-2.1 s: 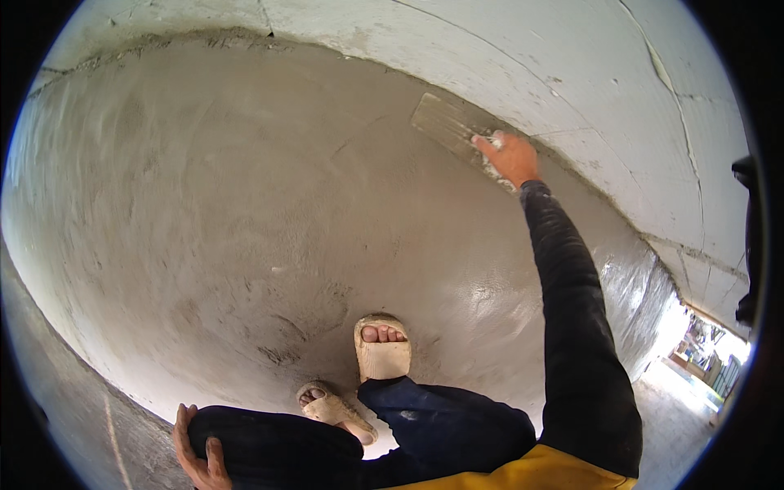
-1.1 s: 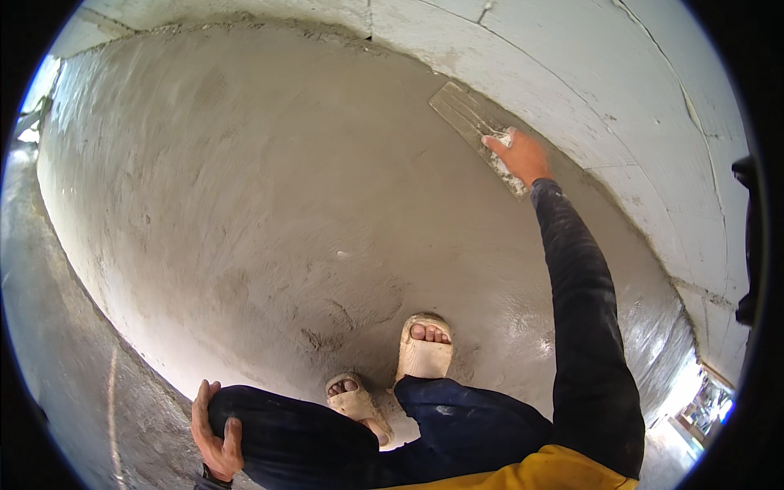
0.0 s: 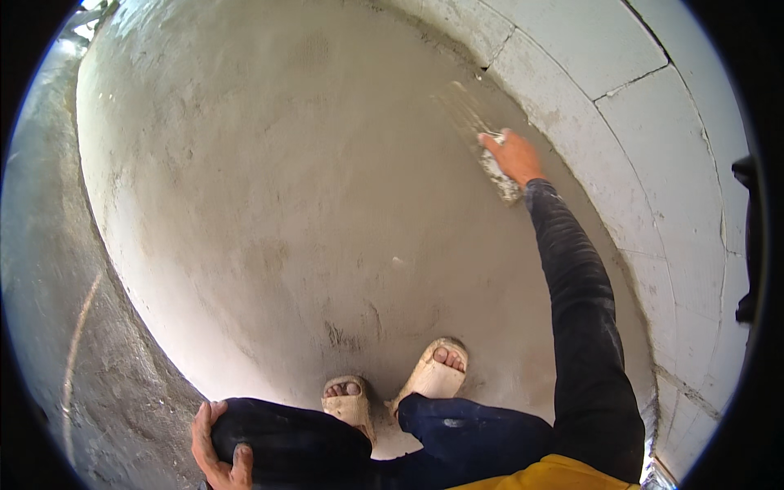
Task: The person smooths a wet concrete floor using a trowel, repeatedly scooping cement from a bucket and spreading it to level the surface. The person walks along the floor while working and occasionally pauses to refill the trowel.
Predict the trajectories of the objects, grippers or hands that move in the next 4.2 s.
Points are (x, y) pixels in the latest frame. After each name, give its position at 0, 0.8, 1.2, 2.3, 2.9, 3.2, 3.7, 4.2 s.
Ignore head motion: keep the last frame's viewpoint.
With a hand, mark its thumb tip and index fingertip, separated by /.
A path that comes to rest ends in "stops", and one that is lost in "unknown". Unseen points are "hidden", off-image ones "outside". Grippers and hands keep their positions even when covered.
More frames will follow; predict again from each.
rectangular metal finishing trowel: (481, 138) (464, 103) (357, 155) (507, 309) (376, 51) (373, 37) (221, 164) (326, 35)
left hand: (243, 444)/(206, 401) (245, 460)/(205, 420) (244, 458)/(201, 419) outside/(176, 442) (48, 282)/(67, 243) (41, 221)/(63, 196) (40, 218)/(63, 213) (41, 205)/(61, 198)
right hand: (480, 139)/(504, 137) (460, 103)/(485, 106) (355, 156)/(380, 148) (523, 323)/(546, 313) (374, 48)/(413, 67) (368, 31)/(407, 33) (220, 166)/(243, 166) (318, 35)/(347, 41)

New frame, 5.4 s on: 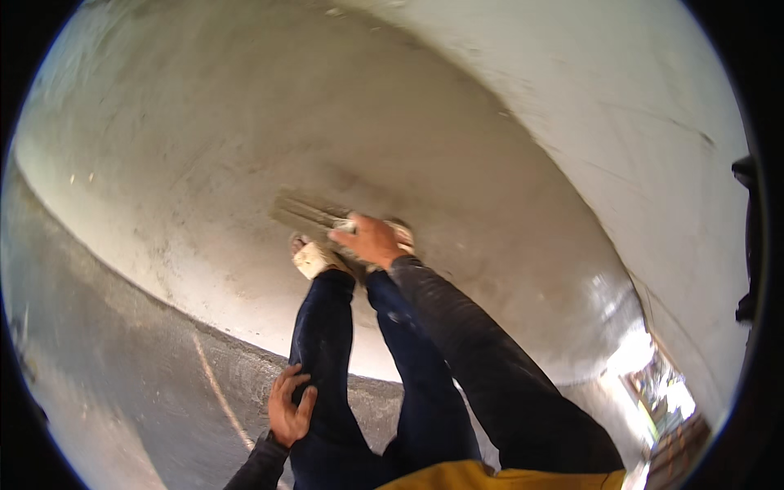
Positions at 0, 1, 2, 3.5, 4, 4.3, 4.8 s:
rectangular metal finishing trowel: (330, 223) (522, 361) hidden hidden hidden hidden hidden
left hand: (315, 393)/(308, 380) outside/(333, 476) (157, 377)/(167, 374) unknown
right hand: (338, 234)/(356, 224) (517, 371)/(533, 356) (145, 94)/(177, 81) unknown

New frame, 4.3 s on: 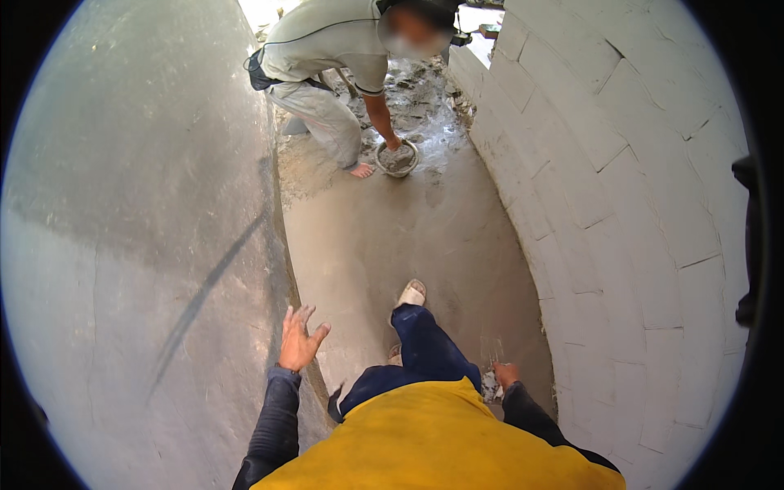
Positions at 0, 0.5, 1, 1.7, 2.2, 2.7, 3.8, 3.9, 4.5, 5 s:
rectangular metal finishing trowel: (492, 371) (477, 271) (477, 406) (480, 401) (457, 459) (416, 434) outside outside outside outside
bucket of cement mortar: (396, 158) (396, 158) (322, 171) (380, 219) (462, 250) (495, 274) (560, 376) (562, 388) (587, 431) (579, 465)
left hand: (329, 329)/(310, 310) (361, 195)/(350, 184) (326, 138)/(327, 145) (401, 184)/(401, 191) (503, 227)/(501, 242) (547, 274)/(533, 280) (606, 410)/(590, 406) (605, 421)/(590, 418) (616, 465)/(604, 463) (609, 489)/(600, 488)
right hand: (492, 363)/(500, 367) (480, 277)/(483, 285) (478, 404)/(476, 411) (483, 402)/(476, 411) (460, 454)/(454, 455) (415, 438)/(410, 436) outside outside outside outside

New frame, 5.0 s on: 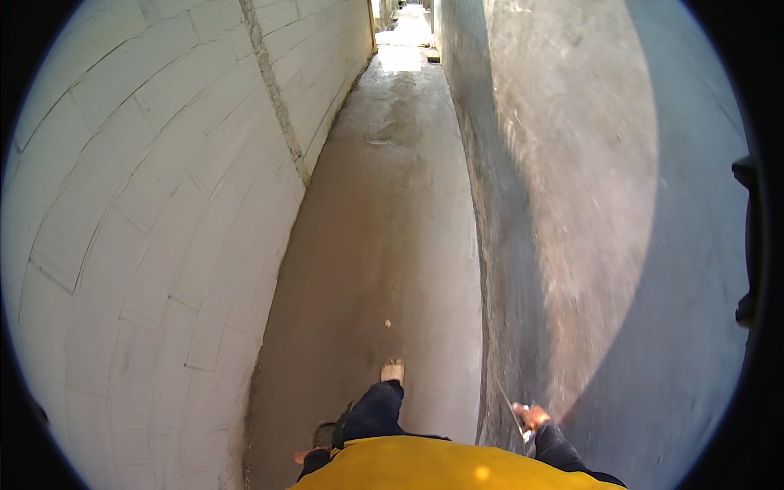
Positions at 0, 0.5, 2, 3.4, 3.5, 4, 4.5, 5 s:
rectangular metal finishing trowel: (514, 414) (506, 305) (465, 88) (384, 72) (382, 83) (385, 116) (394, 121) (394, 119)
bucket of cement mortar: (328, 437) (325, 325) (392, 126) (398, 122) (399, 123) stops
left hand: (287, 451)/(305, 452) (296, 337)/(311, 344) (377, 122)/(389, 133) (404, 121)/(405, 116) (408, 122)/(409, 117) (414, 132)/(415, 134) stops
right hand: (513, 408)/(522, 421) (510, 289)/(520, 306) (467, 85)/(467, 87) (387, 69)/(387, 68) (386, 79)/(385, 78) (389, 112)/(385, 112) (395, 117)/(391, 119) (394, 114)/(392, 117)

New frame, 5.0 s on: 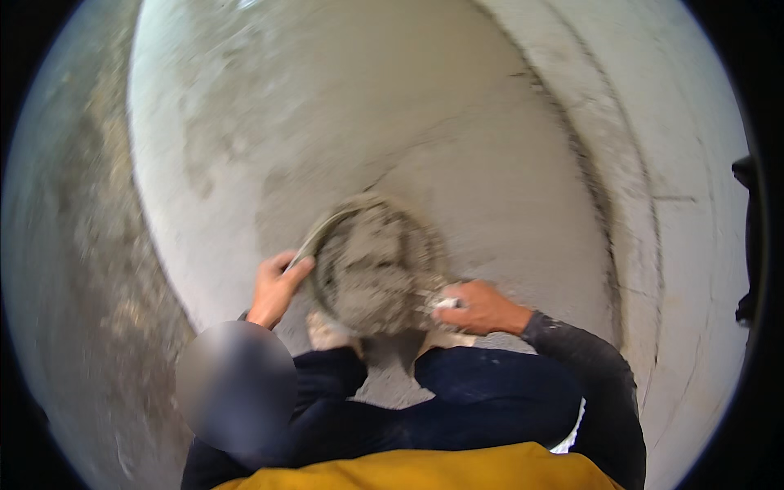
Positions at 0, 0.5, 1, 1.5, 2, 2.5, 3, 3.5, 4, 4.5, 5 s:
rectangular metal finishing trowel: (428, 299) (511, 193) (566, 137) (434, 258) (437, 289) (517, 240) (536, 231) (433, 298) (442, 295) (619, 283) (563, 299)
bucket of cement mortar: (374, 266) (354, 271) (361, 265) (383, 263) (375, 262) (353, 264) (372, 258) (377, 259) (368, 258) (348, 256) (353, 257)
left hand: (309, 263)/(310, 267) (282, 271)/(288, 264) (292, 255)/(315, 243) (325, 244)/(345, 233) (308, 246)/(326, 236) (283, 248)/(305, 240) (302, 237)/(322, 230) (321, 236)/(340, 226) (295, 239)/(315, 231) (284, 236)/(306, 232) (286, 237)/(308, 232)
right hand: (437, 316)/(446, 309) (547, 226)/(537, 226) (569, 169)/(580, 169) (445, 277)/(464, 273) (448, 304)/(453, 300) (546, 272)/(539, 271) (552, 264)/(564, 257) (427, 302)/(450, 304) (457, 307)/(463, 297) (599, 281)/(607, 282) (578, 301)/(567, 306)

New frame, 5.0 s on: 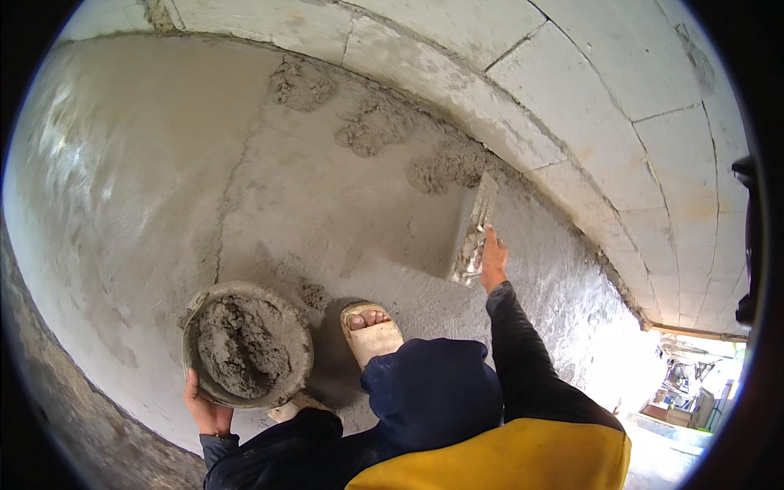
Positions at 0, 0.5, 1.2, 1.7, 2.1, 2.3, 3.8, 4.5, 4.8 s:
rectangular metal finishing trowel: (473, 229) (393, 159) (367, 136) (319, 106) (332, 85) (332, 62) (347, 89) (298, 137) (310, 95)
bucket of cement mortar: (247, 345) (244, 349) (251, 357) (254, 361) stops
left hand: (190, 369)/(203, 352) (188, 369)/(201, 352) (194, 376)/(205, 359) (198, 380)/(209, 362) stops
right hand: (487, 221)/(482, 231) (407, 155)/(404, 174) (370, 127)/(372, 141) (318, 98)/(338, 95) (336, 84)/(356, 72) (334, 81)/(349, 69) (348, 85)/(368, 83) (303, 131)/(322, 124) (314, 90)/(336, 87)

